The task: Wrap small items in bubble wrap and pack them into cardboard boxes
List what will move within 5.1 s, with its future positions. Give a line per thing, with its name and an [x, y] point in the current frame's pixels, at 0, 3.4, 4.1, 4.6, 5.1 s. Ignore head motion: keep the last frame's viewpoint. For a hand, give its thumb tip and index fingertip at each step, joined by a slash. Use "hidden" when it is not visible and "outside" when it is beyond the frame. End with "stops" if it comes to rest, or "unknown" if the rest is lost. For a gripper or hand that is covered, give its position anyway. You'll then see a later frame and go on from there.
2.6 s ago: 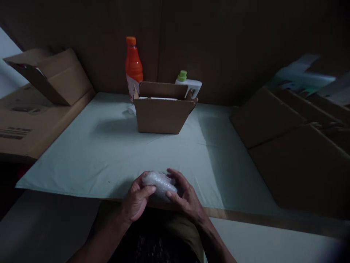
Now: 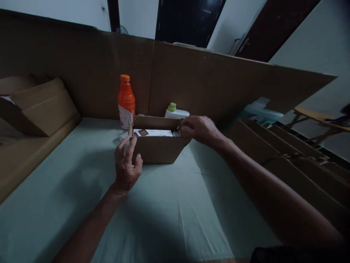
small bubble wrap roll: [176, 133] [51, 216] [63, 206] outside hidden
cardboard box with white carton: [159, 142] [104, 184] [112, 178] outside outside
left hand: [139, 154]/[136, 137] [74, 246]/[69, 219] [80, 234]/[57, 197] outside unknown
right hand: [185, 128]/[182, 127] [124, 195]/[128, 177] [124, 199]/[131, 178] [21, 176]/[32, 144] [33, 187]/[32, 165]

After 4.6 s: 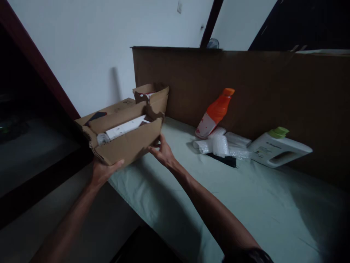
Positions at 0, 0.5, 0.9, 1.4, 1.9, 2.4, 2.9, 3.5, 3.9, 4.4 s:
cardboard box with white carton: [126, 136] [125, 124] [125, 117] [127, 117] [134, 120] stops
bubble wrap strip: [220, 146] [220, 146] [220, 146] [220, 146] [220, 146] [220, 146] [219, 149] [228, 198] [224, 202] [233, 205]
right hand: [148, 148]/[154, 130] [143, 156]/[144, 142] [164, 176]/[163, 168] [164, 178]/[162, 172] [159, 184]/[156, 176] [195, 230]/[189, 221] [229, 158]/[225, 148] [241, 202]/[234, 196] [244, 207]/[237, 192] [252, 203]/[237, 202]

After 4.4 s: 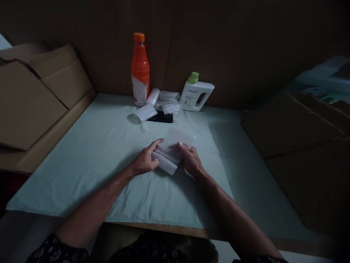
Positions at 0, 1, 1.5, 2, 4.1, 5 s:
bubble wrap strip: [172, 151] [187, 144] [193, 146] [173, 142] [174, 131] [174, 131]
cardboard box with red packets: [313, 186] [313, 186] [313, 186] [313, 186] outside [191, 176]
left hand: [157, 161]/[163, 140] [159, 158]/[159, 139] [163, 166]/[167, 148] [139, 139]/[138, 128] unknown
right hand: [178, 144]/[172, 148] [208, 129]/[201, 129] [219, 128]/[212, 129] [200, 135]/[202, 136] outside outside/[348, 248]

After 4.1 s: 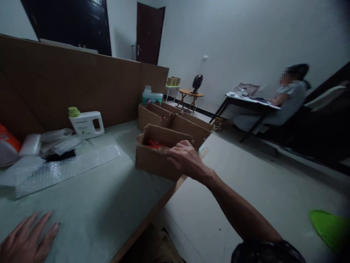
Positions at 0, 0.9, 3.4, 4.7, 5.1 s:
bubble wrap strip: [68, 169] [68, 169] [68, 169] [130, 149] [129, 148]
cardboard box with red packets: [163, 153] [112, 190] [131, 174] [23, 195] [30, 191]
right hand: [167, 157]/[171, 160] [167, 177]/[164, 167] [145, 189]/[145, 188] [140, 154]/[137, 149] [106, 180]/[96, 170]

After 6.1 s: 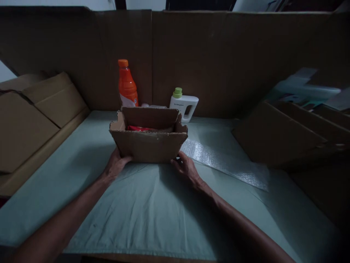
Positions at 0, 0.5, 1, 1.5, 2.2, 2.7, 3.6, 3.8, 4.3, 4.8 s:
bubble wrap strip: [223, 163] [223, 163] [223, 163] [221, 162] [161, 220] [168, 221] [165, 221] [166, 224] [166, 223] [166, 226]
cardboard box with red packets: [149, 137] [153, 129] [154, 127] [155, 127] [151, 131] stops
left hand: [133, 155]/[129, 141] [138, 148]/[132, 134] [137, 148]/[131, 134] [136, 149]/[131, 135] [117, 204]/[132, 180] outside/[154, 259] [145, 262]/[157, 245] [147, 255]/[154, 236] [149, 241]/[155, 227] [150, 261]/[157, 235]
right hand: [172, 160]/[170, 152] [174, 157]/[174, 144] [172, 159]/[173, 144] [185, 155]/[183, 149] [165, 258]/[154, 262] outside outside/[170, 259] outside/[171, 248] outside/[176, 255] outside/[171, 249]

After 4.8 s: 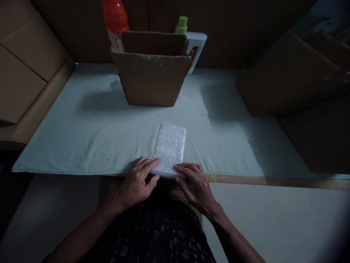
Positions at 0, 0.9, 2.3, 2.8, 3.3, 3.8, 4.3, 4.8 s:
bubble wrap strip: [170, 152] [170, 155] [175, 157] [196, 151] [170, 134] [134, 111] [111, 111] hidden
cardboard box with red packets: [153, 71] [153, 71] [153, 71] [158, 74] [136, 101] [138, 112] stops
left hand: [157, 173]/[162, 159] [160, 160]/[162, 148] [169, 153]/[162, 129] [136, 74]/[144, 75] [116, 136]/[126, 128] [115, 148]/[124, 142] stops
right hand: [177, 176]/[173, 167] [178, 173]/[177, 159] [184, 160]/[180, 155] [206, 149]/[201, 147] unknown

